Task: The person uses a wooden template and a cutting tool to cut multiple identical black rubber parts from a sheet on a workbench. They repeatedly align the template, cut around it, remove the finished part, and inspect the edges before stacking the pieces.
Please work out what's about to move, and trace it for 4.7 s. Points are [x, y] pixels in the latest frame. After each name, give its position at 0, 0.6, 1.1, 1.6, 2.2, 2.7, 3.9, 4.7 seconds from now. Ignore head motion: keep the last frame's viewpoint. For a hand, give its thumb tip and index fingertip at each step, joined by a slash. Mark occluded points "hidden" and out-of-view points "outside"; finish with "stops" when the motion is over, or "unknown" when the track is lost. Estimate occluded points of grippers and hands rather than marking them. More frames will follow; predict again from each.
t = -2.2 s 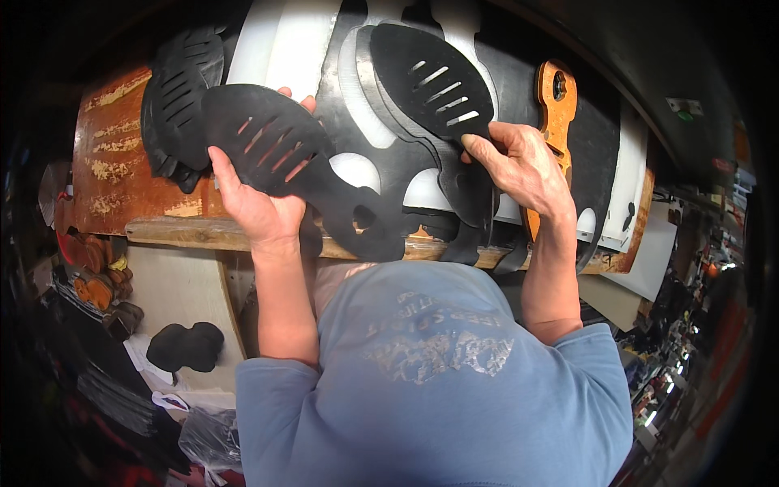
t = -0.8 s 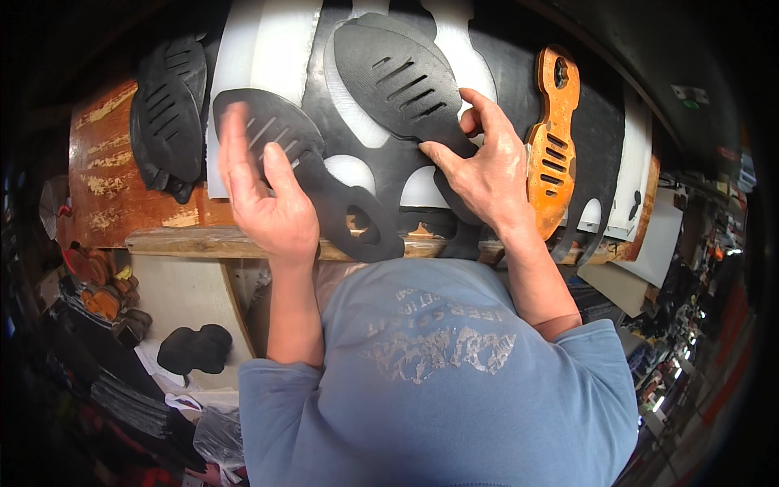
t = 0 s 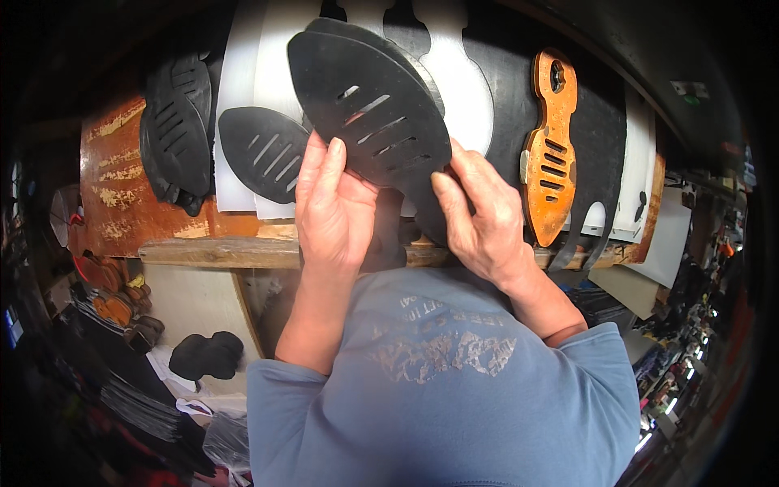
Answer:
black slotted rubber piece: [387, 131] [431, 110] [432, 118] [404, 132] [325, 143] [332, 140] [373, 129] [390, 117]
black slotted rubber piece: [396, 116] [366, 127] [366, 133] [398, 141] [328, 149] [335, 146] [368, 141] [384, 126]
black slotted rubber piece: [371, 119] [371, 119] [371, 119] [371, 119] [371, 119] [402, 112] [364, 135] [390, 113]
left hand: [333, 143]/[341, 102] [323, 140]/[347, 106] [329, 138]/[354, 105] [339, 137]/[360, 111] [269, 145]/[276, 108] [270, 147]/[276, 112] [292, 136]/[327, 105] [319, 116]/[361, 82]
right hand: [440, 181]/[440, 135] [480, 138]/[475, 123] [492, 147]/[484, 130] [447, 146]/[447, 134] [432, 151]/[452, 115] [416, 150]/[445, 105] [398, 174]/[424, 113] [425, 136]/[448, 92]

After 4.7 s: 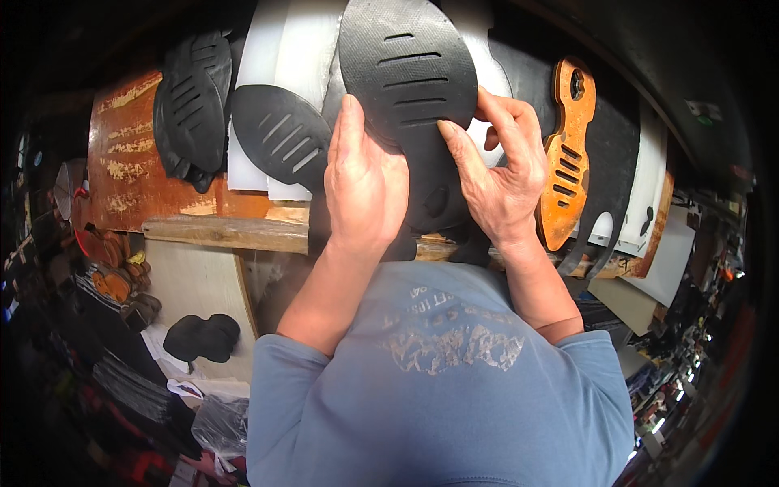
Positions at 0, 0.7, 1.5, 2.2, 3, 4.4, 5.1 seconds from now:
black slotted rubber piece with open hole: [298, 149] [298, 149] [298, 149] [298, 149] [326, 160] [318, 142] [318, 140]
black slotted rubber piece: [414, 107] [456, 105] [394, 94] [366, 118] [441, 111] [364, 118] [331, 139]
black slotted rubber piece: [408, 116] [440, 208] stops
black slotted rubber piece: [414, 103] [461, 102] [397, 98] [366, 114] [442, 108] [365, 118] [329, 137]
left hand: [343, 99]/[387, 70] [341, 99]/[331, 67] [292, 80]/[303, 49] [245, 90]/[266, 55] [283, 146]/[241, 125] [280, 140]/[293, 104] [278, 147]/[305, 120]
right hand: [447, 129]/[473, 88] [511, 104]/[502, 73] [461, 157]/[464, 131] [443, 173]/[437, 150] [464, 124]/[458, 115] [405, 173]/[391, 140] [354, 200]/[340, 164]

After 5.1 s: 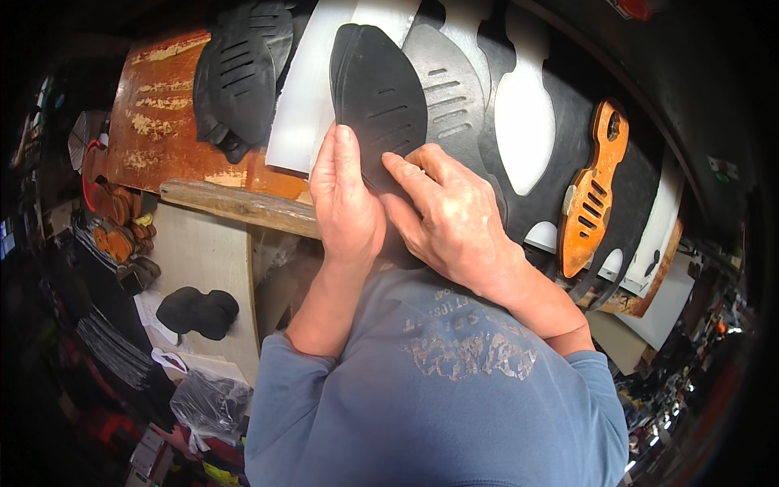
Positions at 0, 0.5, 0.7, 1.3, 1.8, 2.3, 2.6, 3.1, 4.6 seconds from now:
black slotted rubber piece with open hole: [380, 131] [446, 152] [449, 153] [458, 156] [473, 157] [465, 162] [464, 167] [462, 158] [330, 130]
black slotted rubber piece: [389, 134] [448, 152] [449, 154] [456, 156] [471, 155] [465, 159] [465, 164] [463, 152] [609, 157]
black slotted rubber piece: [387, 131] [445, 150] [448, 151] [455, 154] [470, 155] [464, 159] [464, 164] [462, 152] [614, 160]
left hand: [334, 130]/[365, 109] [366, 125]/[398, 98] [384, 121]/[425, 108] [401, 107]/[434, 106] [439, 190]/[464, 170] [443, 194]/[473, 195] [438, 182]/[478, 176] [441, 179]/[478, 164] [299, 147]/[335, 124]
right hand: [399, 198]/[394, 160] [516, 91]/[507, 47] [522, 84]/[484, 41] [515, 53]/[471, 35] [528, 69]/[499, 29] [550, 71]/[528, 35] [530, 52]/[508, 38] [516, 63]/[507, 43] [666, 113]/[650, 71]

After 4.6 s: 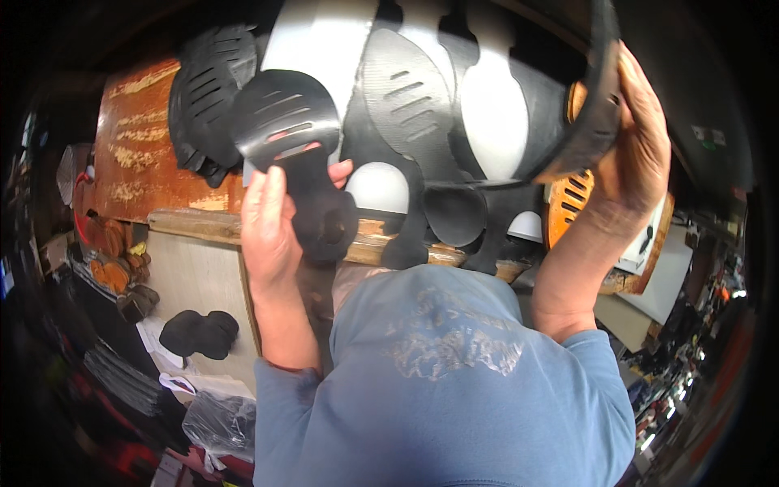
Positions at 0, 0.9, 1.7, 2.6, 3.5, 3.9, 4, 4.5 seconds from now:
black slotted rubber piece with open hole: [296, 149] [299, 128] stops
black slotted rubber piece: [584, 140] [571, 142] [527, 121] [439, 71] [440, 98] [446, 113] stops
black slotted rubber piece: [417, 125] [417, 125] [417, 125] [425, 103] [430, 102] [437, 116] [438, 116] [435, 109]
black slotted rubber piece: [589, 142] [576, 144] [529, 121] [442, 71] [443, 93] [449, 110] stops
left hand: [271, 167]/[303, 140] [295, 153]/[275, 118] [391, 109]/[372, 71] [408, 77]/[435, 96] [336, 55]/[321, 7] [366, 87]/[360, 54] [372, 94]/[365, 64] [335, 77]/[328, 66]
right hand: [639, 86]/[618, 45] [615, 89]/[584, 42] [548, 67]/[559, 46] [443, 90]/[452, 59] [501, 152]/[499, 117] [512, 172]/[518, 129] [510, 173]/[520, 139] [509, 197]/[540, 198]

